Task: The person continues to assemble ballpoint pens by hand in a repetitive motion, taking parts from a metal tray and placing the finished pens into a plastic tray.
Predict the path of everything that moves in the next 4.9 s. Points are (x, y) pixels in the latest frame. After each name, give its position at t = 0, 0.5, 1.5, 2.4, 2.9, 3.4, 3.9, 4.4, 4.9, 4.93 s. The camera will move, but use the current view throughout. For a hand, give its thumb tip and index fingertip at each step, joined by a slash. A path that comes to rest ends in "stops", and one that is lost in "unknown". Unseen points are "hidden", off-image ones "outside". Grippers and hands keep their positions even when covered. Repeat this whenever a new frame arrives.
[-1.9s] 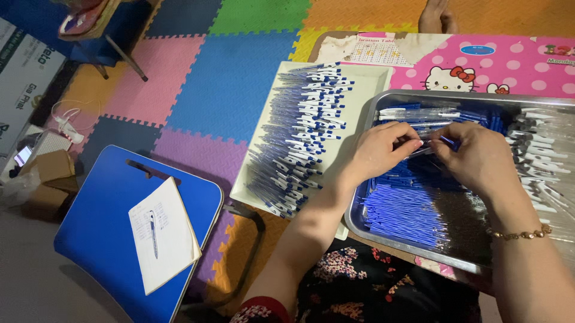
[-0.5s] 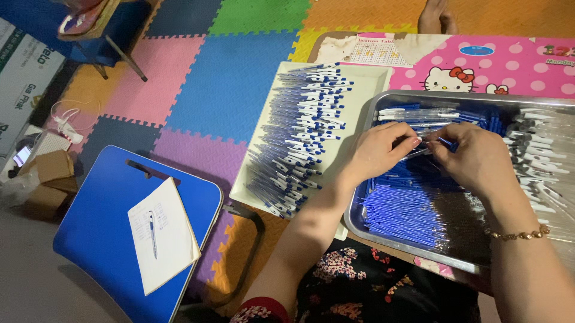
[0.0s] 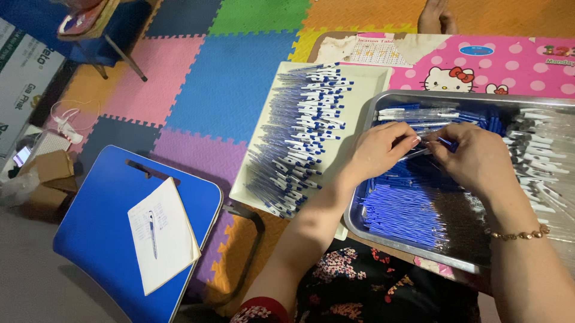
clear pen barrel with white clip: (422, 137) (422, 134) (424, 134) (426, 132) (407, 123) (422, 128) (424, 122) (430, 120) (425, 123) (425, 123)
thin blue ink refill: (447, 141) (446, 141) (460, 133) (482, 125) hidden hidden hidden hidden hidden hidden
left hand: (416, 138)/(412, 142) (413, 134)/(412, 138) (408, 146)/(411, 136) (407, 136)/(410, 131) (402, 125)/(398, 112) (415, 136)/(424, 119) (415, 134)/(422, 116) (415, 128)/(418, 115) stops
right hand: (431, 144)/(433, 141) (432, 146)/(434, 141) (445, 135)/(445, 134) (463, 124)/(463, 125) (449, 133)/(450, 128) (465, 122)/(467, 113) (464, 119)/(465, 114) (465, 115)/(469, 107) (458, 116)/(460, 109) (456, 117)/(459, 110)

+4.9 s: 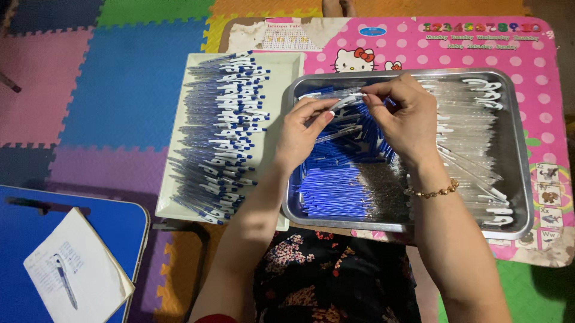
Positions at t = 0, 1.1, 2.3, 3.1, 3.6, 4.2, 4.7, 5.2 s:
clear pen barrel with white clip: (339, 105) (325, 98) (326, 99) (344, 119) (347, 122) (338, 115) (325, 110) (338, 119)
thin blue ink refill: hidden hidden (331, 171) (409, 76) (394, 92) (346, 101) hidden hidden
thin blue ink refill: hidden (370, 112) hidden (430, 102) hidden hidden hidden (395, 98)
left hand: (331, 112)/(333, 99) (321, 108)/(324, 94) (321, 106)/(323, 93) (340, 127)/(344, 115) (343, 128)/(347, 116) (337, 122)/(339, 108) (326, 110)/(325, 98) (338, 125)/(340, 113)
right hand: (364, 95)/(364, 89) (353, 118)/(354, 116) (330, 185)/(326, 178) (392, 80)/(406, 87) (372, 96)/(382, 100) (365, 108)/(365, 109) (351, 145)/(355, 135) (362, 94)/(364, 92)

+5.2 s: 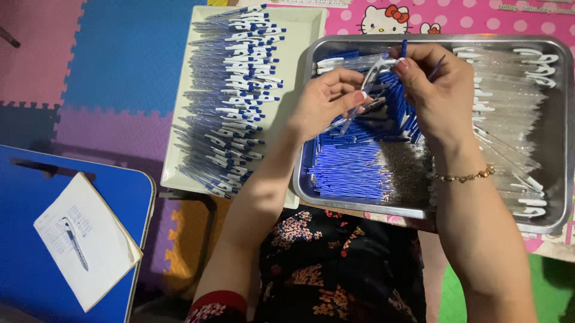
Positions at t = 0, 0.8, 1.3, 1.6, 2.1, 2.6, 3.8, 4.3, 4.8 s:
clear pen barrel with white clip: (364, 90) (374, 104) (376, 109) (376, 110) (374, 108) (377, 124) (367, 106) stops
thin blue ink refill: (438, 66) (545, 39) (506, 48) (454, 71) (433, 76) (470, 60) (536, 48) (518, 53) (500, 51)
blue pen plunger: (404, 50) (446, 58) (475, 37) (424, 78) (409, 86) (443, 63) (441, 58) (430, 59) (423, 64)
left hand: (364, 97)/(366, 83) (370, 109)/(376, 99) (372, 115)/(382, 108) (371, 112)/(382, 107) (368, 109)/(378, 103) (375, 123)/(381, 119) (364, 117)/(370, 95) stops
right hand: (397, 60)/(398, 58) (494, 21)/(503, 49) (458, 47)/(483, 61) (414, 87)/(430, 88) (403, 98)/(418, 92) (431, 76)/(450, 77) (493, 18)/(494, 40) (473, 20)/(494, 58) (450, 27)/(466, 56)

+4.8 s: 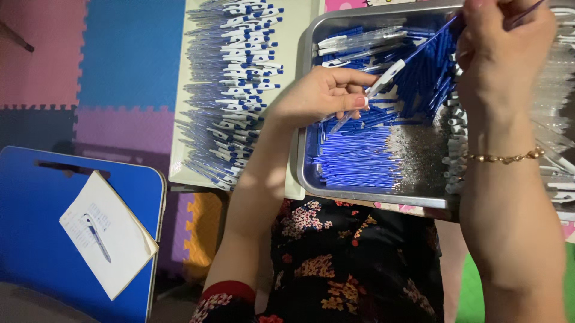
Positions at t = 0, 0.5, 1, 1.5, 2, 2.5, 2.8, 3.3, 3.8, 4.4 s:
clear pen barrel with white clip: (371, 92) (368, 87) (367, 85) (366, 83) (370, 90) (368, 86) (366, 86) (366, 89) (367, 88) (346, 61)
thin blue ink refill: (526, 13) (475, 27) (487, 29) (467, 36) (468, 35) (470, 34) (459, 41) (458, 39) (452, 36) hidden
blue pen plunger: (433, 37) (425, 33) (423, 31) (406, 44) (408, 61) (408, 43) (400, 48) hidden hidden hidden
left hand: (366, 103)/(378, 80) (363, 100)/(374, 76) (363, 97)/(377, 75) (363, 95)/(375, 72) (363, 101)/(378, 78) (361, 98)/(374, 74) (361, 96)/(375, 74) (362, 99)/(377, 78) (364, 97)/(378, 79) (332, 85)/(346, 60)
right hand: outside/(484, 24) (420, 32)/(428, 40) (427, 27)/(426, 1) (412, 46)/(424, 39) (411, 61)/(417, 52) (414, 31)/(418, 15) (397, 40)/(416, 41) (394, 49)/(407, 52) (392, 49)/(409, 54) (418, 23)/(420, 35)

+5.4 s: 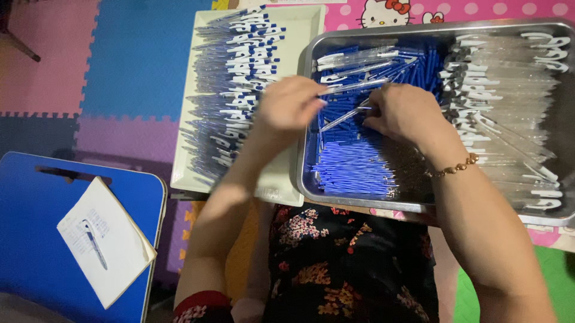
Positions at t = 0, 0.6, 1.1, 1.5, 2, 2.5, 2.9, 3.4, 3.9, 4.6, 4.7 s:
clear pen barrel with white clip: (346, 116) (267, 147) (206, 171) (213, 182) (204, 170) (370, 69) (351, 65) (349, 71) (365, 90) (364, 90) (360, 87)
thin blue ink refill: hidden hidden hidden hidden hidden (431, 64) (380, 102) (414, 83) (465, 55) (438, 64) (441, 66)
thin blue ink refill: hidden (350, 149) (355, 143) (344, 143) (345, 132) (409, 45) (388, 109) (374, 114) (445, 41) (417, 55) (422, 50)
left hand: (324, 104)/(326, 91) (338, 95)/(357, 76) (216, 180)/(205, 167) (223, 193)/(213, 184) (221, 179)/(215, 167) (356, 84)/(366, 71) (341, 82)/(349, 64) (341, 84)/(352, 68) (355, 101)/(365, 85) (350, 98)/(367, 87) (349, 95)/(369, 87)
right hand: (368, 122)/(376, 114) (358, 168)/(364, 156) (359, 158)/(351, 149) (358, 155)/(351, 143) (355, 140)/(353, 138) (391, 76)/(404, 73) (393, 130)/(399, 133) (385, 139)/(395, 137) (411, 54)/(417, 58) (386, 69)/(396, 69) (394, 64)/(399, 65)

